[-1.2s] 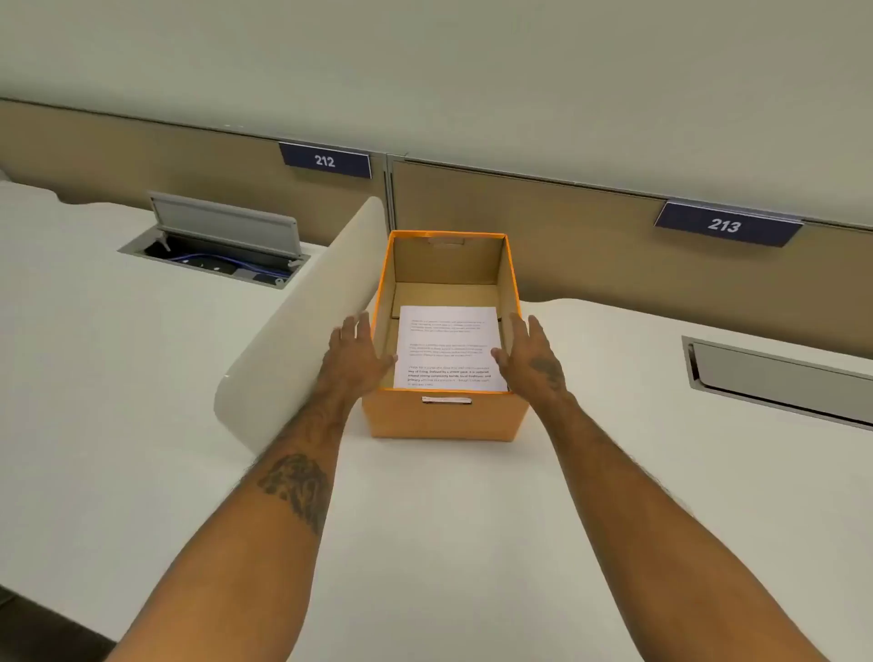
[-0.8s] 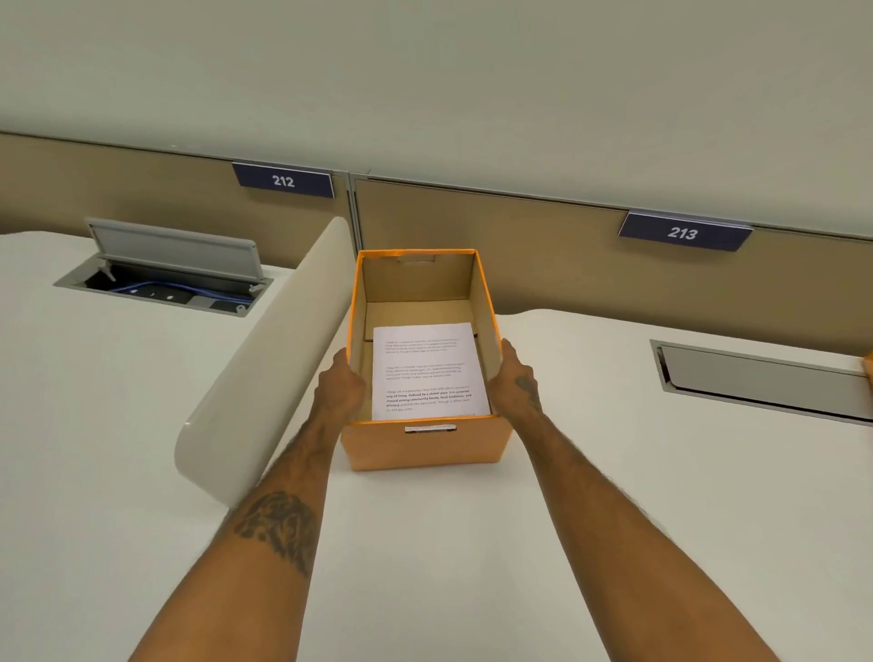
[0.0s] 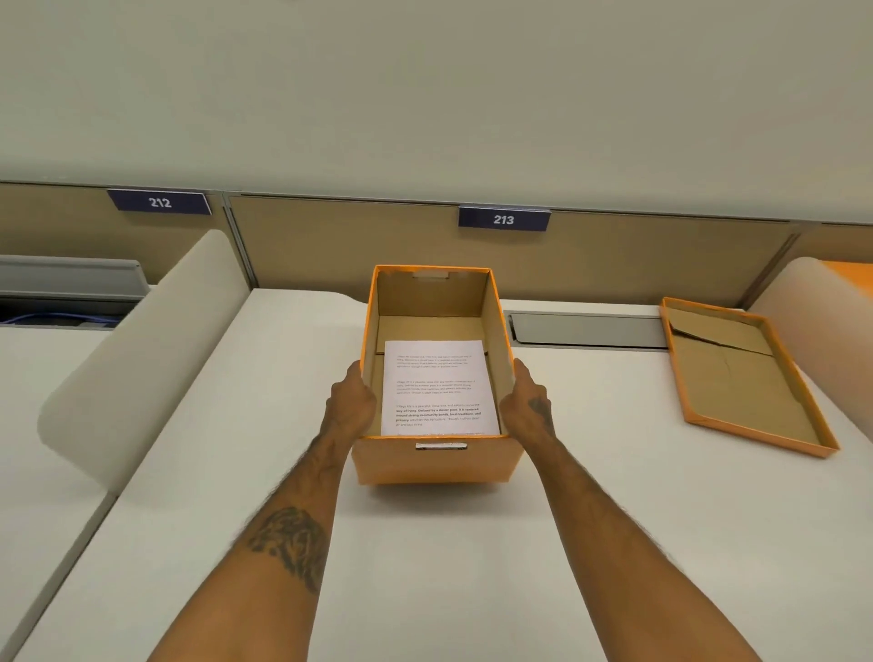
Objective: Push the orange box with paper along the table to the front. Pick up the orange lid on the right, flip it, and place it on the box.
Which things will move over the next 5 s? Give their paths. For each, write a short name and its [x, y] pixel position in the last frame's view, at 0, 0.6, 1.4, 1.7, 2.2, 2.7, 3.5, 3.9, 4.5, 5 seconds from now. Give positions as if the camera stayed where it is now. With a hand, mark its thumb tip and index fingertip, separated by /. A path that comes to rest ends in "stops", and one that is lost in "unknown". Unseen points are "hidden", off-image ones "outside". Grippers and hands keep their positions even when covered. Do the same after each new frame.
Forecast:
orange cardboard box with paper: [435, 379] [519, 444] [522, 453] [516, 432] stops
orange box lid: [743, 374] [743, 374] [743, 374] [743, 374] [743, 374] [743, 374] [740, 372] [731, 337] [683, 173] [605, 308]
left hand: [364, 384]/[360, 365] [461, 455]/[452, 432] [486, 453]/[449, 416] [540, 427]/[516, 368] [662, 384]/[645, 333] [729, 381]/[703, 345] [721, 394]/[688, 379] [695, 371]/[667, 362] [765, 212]/[705, 216] [588, 293]/[556, 263]
right hand: [507, 392]/[514, 367] [632, 474]/[634, 432] [618, 448]/[644, 421] [637, 433]/[665, 393] [737, 405]/[758, 374] [797, 395]/[811, 382] [806, 405]/[824, 401] [813, 367]/[796, 360] [711, 272]/[718, 252] [710, 313]/[684, 324]

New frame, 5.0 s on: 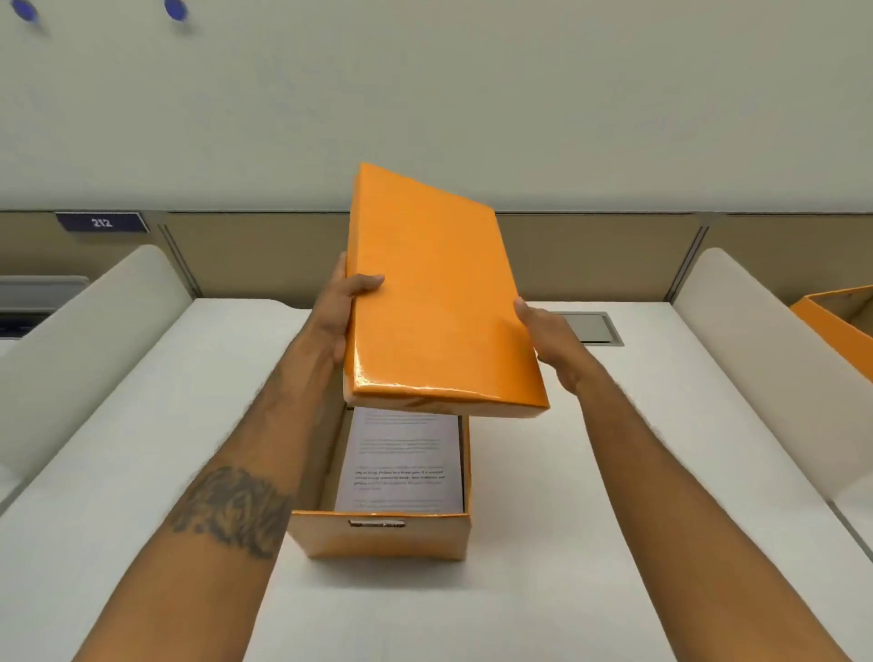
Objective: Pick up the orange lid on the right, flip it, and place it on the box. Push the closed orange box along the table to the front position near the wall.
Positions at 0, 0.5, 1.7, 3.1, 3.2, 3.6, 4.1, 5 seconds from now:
orange cardboard box with paper: [389, 485] [389, 485] [389, 485] [339, 531] [313, 524] [133, 492] [60, 413] [102, 348]
orange box lid: [436, 298] [389, 374] [391, 414] [369, 407] [347, 399] [219, 369] [157, 328] [172, 301]
left hand: [386, 282]/[375, 256] [311, 351]/[320, 351] [317, 396]/[325, 391] [331, 421]/[305, 390] [309, 415]/[284, 385] [163, 386]/[146, 356] [104, 338]/[93, 313] [137, 307]/[130, 291]
right hand: [516, 297]/[518, 310] [451, 370]/[458, 369] [453, 413]/[468, 406] [405, 419]/[446, 388] [384, 412]/[428, 380] [248, 382]/[306, 353] [177, 337]/[241, 318] [180, 304]/[228, 295]

